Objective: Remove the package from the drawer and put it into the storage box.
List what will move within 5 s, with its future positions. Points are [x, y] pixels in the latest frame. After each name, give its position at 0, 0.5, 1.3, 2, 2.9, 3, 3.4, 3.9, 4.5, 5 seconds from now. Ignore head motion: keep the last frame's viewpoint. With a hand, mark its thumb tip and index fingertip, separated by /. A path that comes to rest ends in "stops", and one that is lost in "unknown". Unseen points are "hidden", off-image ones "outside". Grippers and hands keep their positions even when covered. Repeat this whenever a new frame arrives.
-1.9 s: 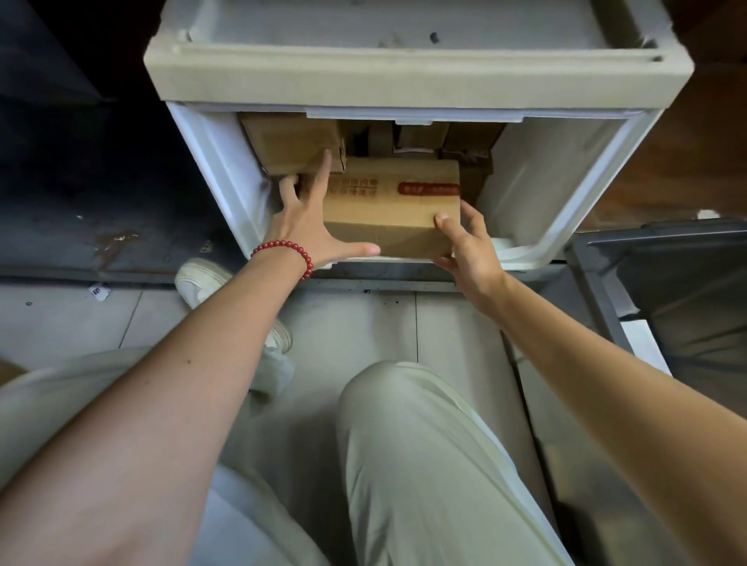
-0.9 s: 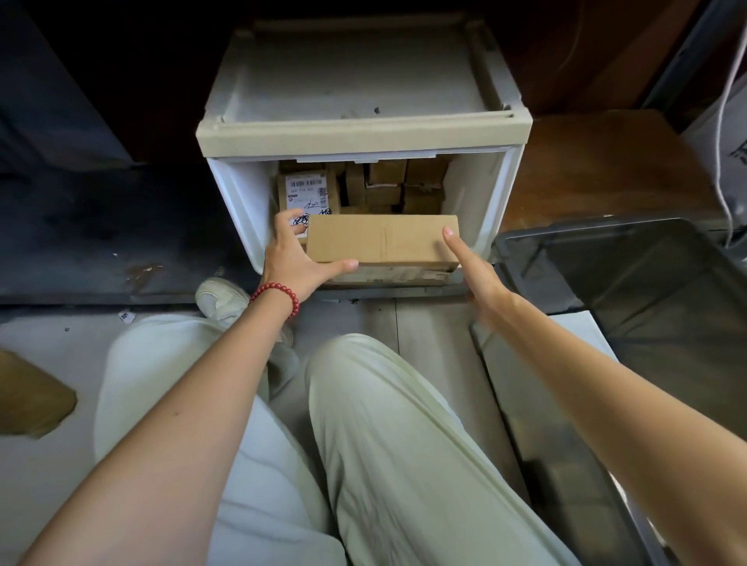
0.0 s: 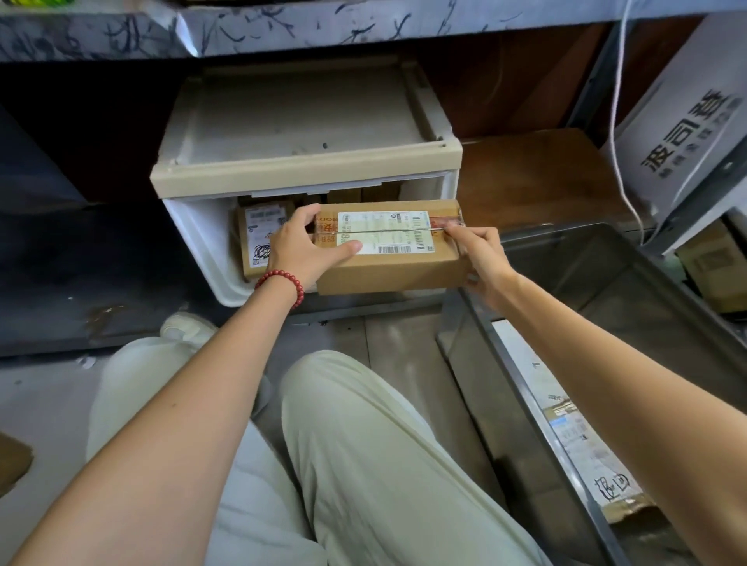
long cardboard box with red-printed tape: [389, 246] [547, 252] [574, 323] [485, 350] [505, 352] stops
cardboard box with scribbled white label: [264, 236] [264, 236] [264, 236] [264, 236] [264, 236] [264, 236] [264, 236] [264, 236] [269, 236] [297, 262]
left hand: [360, 244]/[323, 205] [520, 252]/[489, 194] [554, 307]/[550, 269] [526, 291]/[531, 274] [476, 243]/[469, 223] [467, 241]/[461, 219] [342, 253]/[334, 230] [266, 282]/[243, 264] [263, 251]/[246, 246] [282, 261]/[272, 250]
right hand: [446, 226]/[458, 233] [598, 264]/[612, 272] [599, 346]/[614, 354] [510, 359]/[521, 362] [525, 285]/[537, 276] [513, 272]/[528, 259] [405, 240]/[417, 226] [312, 271]/[326, 251] [295, 251]/[300, 243] [319, 288]/[321, 287]

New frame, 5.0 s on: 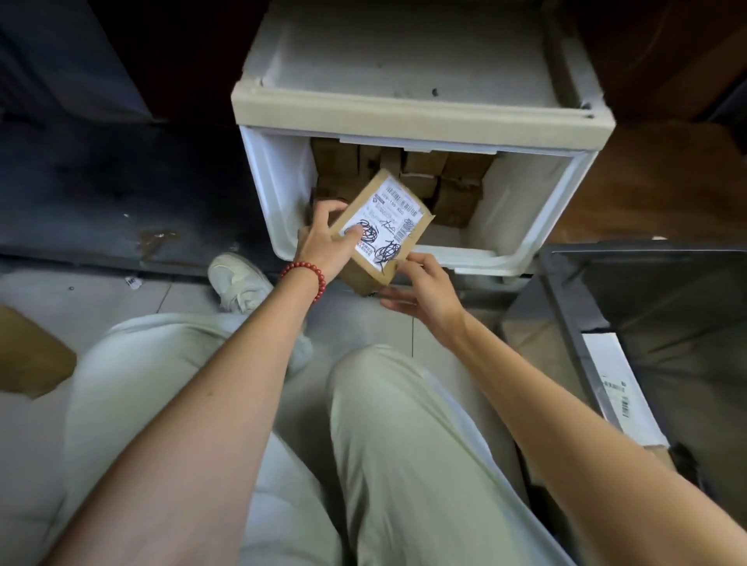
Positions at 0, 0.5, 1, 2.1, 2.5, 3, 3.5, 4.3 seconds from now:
cardboard box with scribbled white label: [381, 229] [423, 264] [434, 270] [438, 264] [530, 237] [696, 329] [646, 367] [549, 349]
left hand: [360, 224]/[349, 207] [388, 231]/[378, 240] [407, 240]/[397, 237] [424, 244]/[394, 247] [511, 200]/[498, 204] [741, 303]/[717, 248] [672, 340]/[671, 304] [615, 304]/[608, 291]
right hand: [394, 263]/[395, 261] [495, 250]/[485, 258] [501, 256]/[499, 265] [506, 239]/[495, 279] [646, 214]/[579, 247] outside/[741, 350] [702, 381]/[727, 391] [594, 360]/[585, 370]

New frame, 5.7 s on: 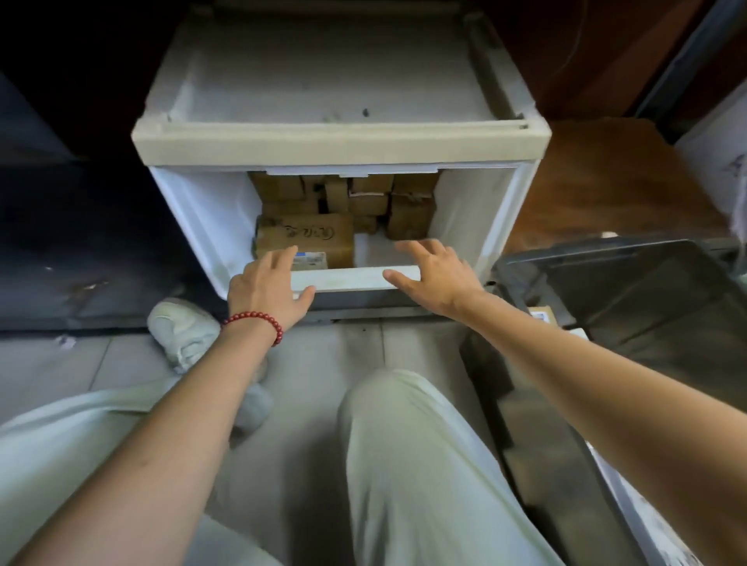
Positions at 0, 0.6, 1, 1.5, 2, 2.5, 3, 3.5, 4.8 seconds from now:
cardboard box with black calligraphy and blue-white label: [306, 242] [306, 242] [319, 234] [338, 247] [394, 268] [413, 278] [416, 304] [416, 282] [476, 269]
left hand: [312, 282]/[292, 243] [299, 252]/[267, 231] [302, 236]/[269, 210] [314, 254]/[273, 210] [370, 265]/[323, 207] [384, 257]/[358, 243] [377, 265]/[335, 261] [389, 281]/[334, 243] [455, 299]/[406, 212]
right hand: [385, 268]/[397, 240] [346, 252]/[361, 238] [353, 238]/[363, 228] [381, 247]/[397, 231] [462, 254]/[476, 246] [487, 250]/[492, 265] [490, 250]/[475, 277] [452, 304]/[461, 286] [553, 230]/[550, 256]

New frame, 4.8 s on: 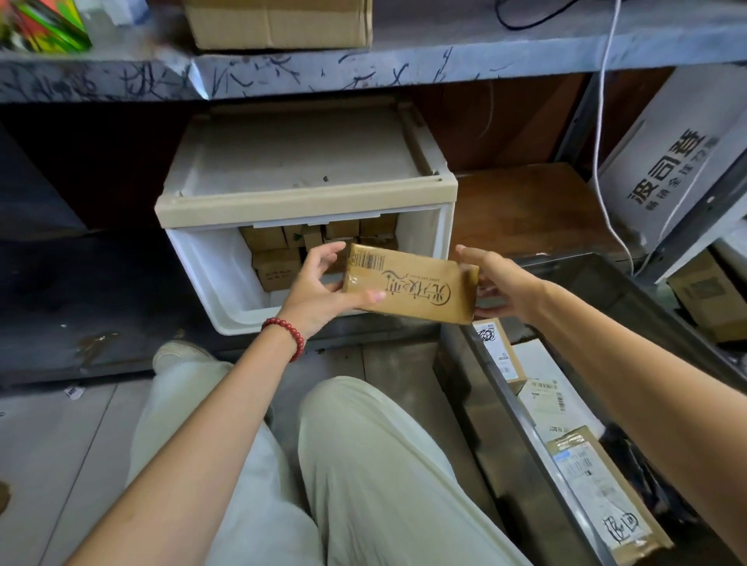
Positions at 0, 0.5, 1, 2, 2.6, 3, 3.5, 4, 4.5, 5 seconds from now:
cardboard box with black calligraphy and blue-white label: [411, 284] [523, 269] [600, 344] [563, 361] [552, 362] stops
left hand: [379, 296]/[348, 244] [486, 241]/[457, 218] [572, 317]/[567, 270] [559, 330]/[561, 308] [533, 320]/[536, 299] [483, 290]/[484, 265] [323, 295]/[317, 266] [296, 277]/[287, 245] [305, 264]/[297, 236] [313, 266]/[299, 249]
right hand: [455, 249]/[463, 269] [569, 253]/[566, 248] [642, 346]/[653, 356] [568, 349]/[567, 364] [554, 343]/[566, 334] [527, 298]/[539, 282] [388, 288]/[395, 268] [344, 274]/[348, 254] [325, 261]/[325, 236] [327, 269]/[318, 249]

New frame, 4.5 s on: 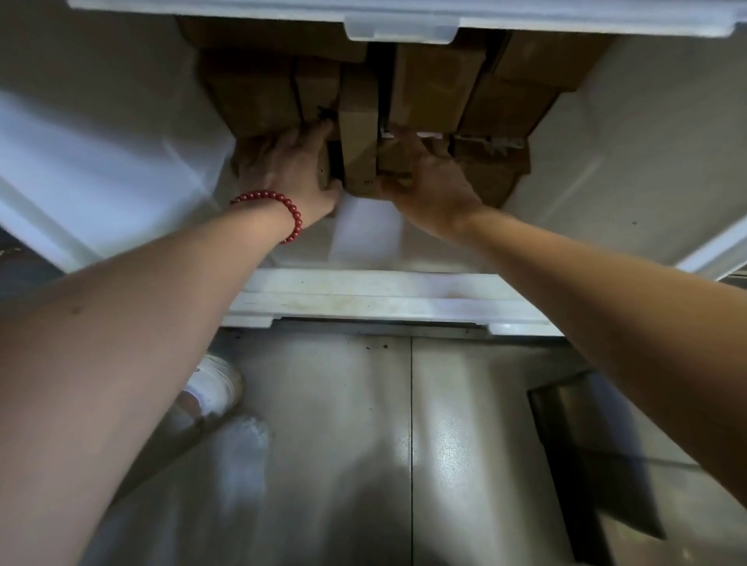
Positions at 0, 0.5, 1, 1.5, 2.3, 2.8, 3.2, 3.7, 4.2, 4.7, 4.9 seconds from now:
flat cardboard box with red-marked barcode label: [358, 131] [351, 130] [342, 154] [313, 224] [297, 476] [281, 423] [329, 407] [541, 317] hidden outside outside
left hand: [337, 179]/[326, 110] [353, 186]/[327, 142] [365, 199]/[311, 183] [319, 259]/[249, 246] outside outside/[0, 415] [73, 505]/[92, 437] [403, 449]/[281, 369] unknown
right hand: [379, 178]/[388, 119] [381, 198]/[368, 149] [379, 243]/[361, 196] [443, 288]/[452, 198] [426, 463]/[424, 386] [393, 447]/[422, 353] [412, 442]/[456, 370] outside unknown

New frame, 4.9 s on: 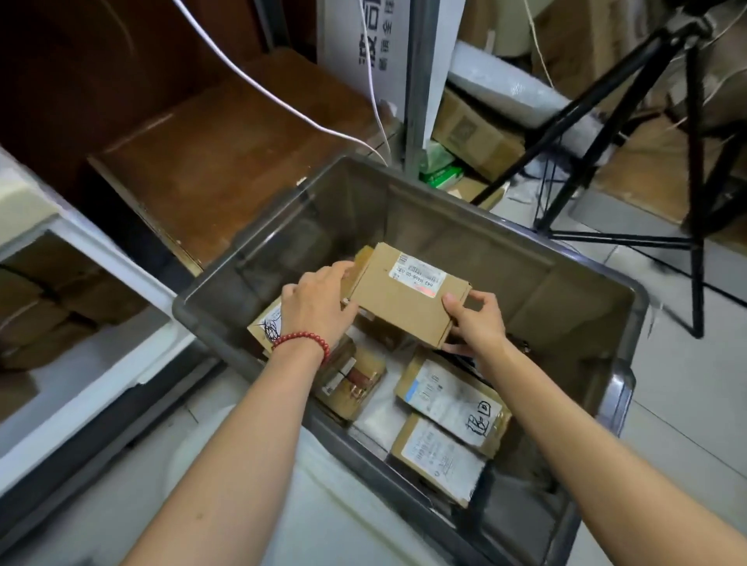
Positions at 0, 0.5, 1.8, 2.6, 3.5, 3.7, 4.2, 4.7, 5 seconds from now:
flat cardboard box with red-marked barcode label: [409, 294] [383, 284] [366, 271] stops
left hand: [357, 295]/[349, 257] [321, 296]/[316, 268] [2, 460]/outside outside outside outside outside outside outside
right hand: [444, 295]/[462, 296] [398, 304]/[400, 302] [85, 389]/[112, 329] outside outside outside outside [5, 433]/[16, 361] outside

